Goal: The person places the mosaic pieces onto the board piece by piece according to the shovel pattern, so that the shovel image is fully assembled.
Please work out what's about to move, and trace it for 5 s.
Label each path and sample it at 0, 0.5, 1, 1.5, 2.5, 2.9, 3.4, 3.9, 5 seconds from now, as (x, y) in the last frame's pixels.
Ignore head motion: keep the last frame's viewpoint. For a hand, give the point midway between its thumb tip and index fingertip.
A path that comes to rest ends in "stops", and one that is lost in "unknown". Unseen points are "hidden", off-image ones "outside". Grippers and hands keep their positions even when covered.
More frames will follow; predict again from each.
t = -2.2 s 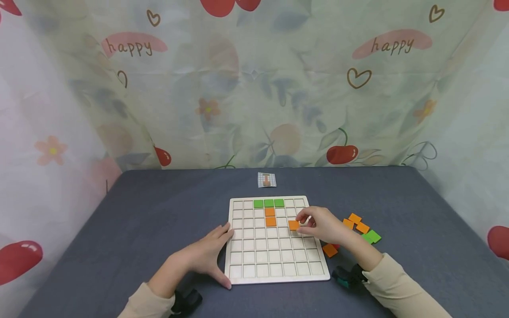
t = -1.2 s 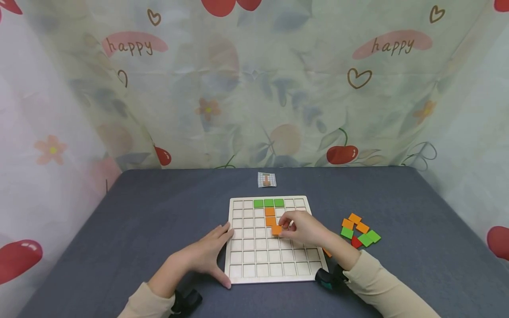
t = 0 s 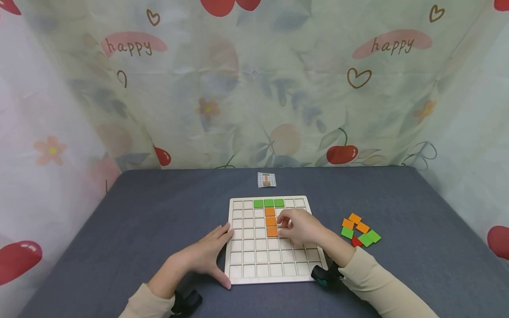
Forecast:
orange square tile: (330, 251) (330, 251) (330, 251) (329, 250) (313, 232) (303, 234) (291, 237) (280, 240) (274, 242)
right hand: (278, 227) (314, 230) (329, 246) (328, 247) (312, 231) (304, 234) (290, 237) (281, 240) (275, 241)

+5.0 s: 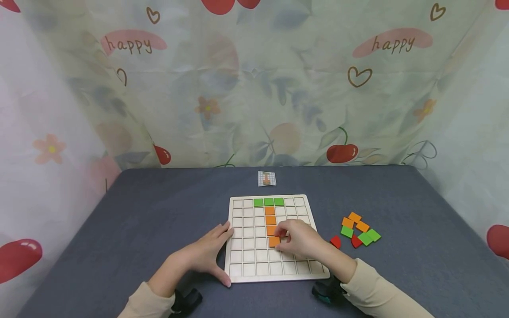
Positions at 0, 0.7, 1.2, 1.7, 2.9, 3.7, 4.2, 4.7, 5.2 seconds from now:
orange square tile: (355, 216) (355, 216) (355, 216) (355, 216) (354, 216) (346, 213) (326, 219) (313, 226) (304, 231)
right hand: (275, 240) (274, 240) (293, 227) (338, 212) (351, 217) (342, 213) (323, 219) (311, 226) (302, 231)

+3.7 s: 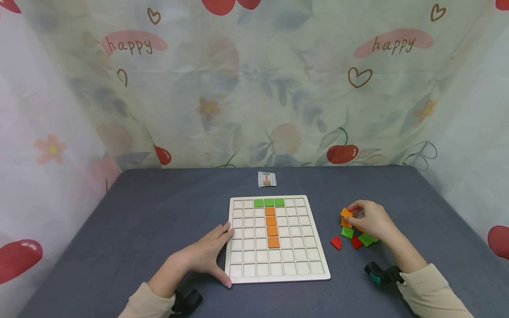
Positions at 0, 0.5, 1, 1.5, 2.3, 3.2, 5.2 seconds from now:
orange square tile: (347, 214) (326, 220) (314, 226) (304, 232) (292, 240) (287, 242) (286, 242)
right hand: (342, 214) (324, 220) (311, 226) (302, 232) (291, 238) (285, 239) (344, 221)

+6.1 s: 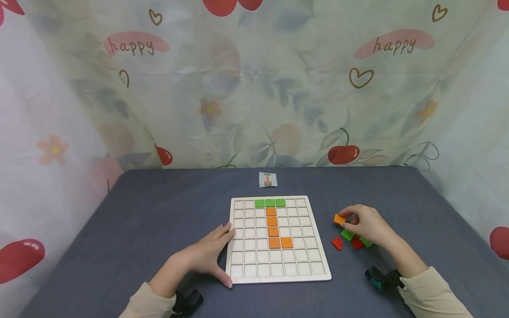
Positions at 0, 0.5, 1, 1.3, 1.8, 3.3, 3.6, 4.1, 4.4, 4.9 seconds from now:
orange square tile: (340, 219) (319, 225) (302, 232) (292, 235) (279, 238) (261, 243) stops
right hand: (336, 219) (319, 222) (301, 230) (292, 232) (279, 236) (262, 239) (262, 239) (284, 228) (309, 220) (341, 216)

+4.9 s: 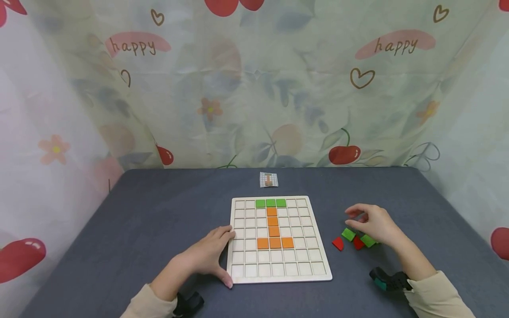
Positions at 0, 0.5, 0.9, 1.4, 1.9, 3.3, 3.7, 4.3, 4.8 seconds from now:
orange square tile: (364, 228) (364, 227) (364, 227) (357, 221) (350, 220) (306, 234) (293, 242) (282, 253) (277, 256)
right hand: (342, 216) (354, 223) (355, 223) (349, 218) (341, 217) (302, 233) (290, 242) (280, 252) (275, 253)

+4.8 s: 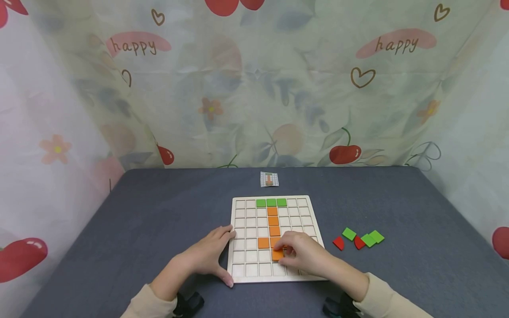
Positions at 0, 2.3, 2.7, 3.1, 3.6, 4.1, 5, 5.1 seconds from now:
green square tile: (349, 233) (349, 233) (349, 233) (349, 233) (349, 233) (344, 227) (322, 232) (320, 233)
right hand: (275, 253) (345, 227) (345, 229) (345, 231) (345, 231) (341, 227) (320, 230) (318, 231)

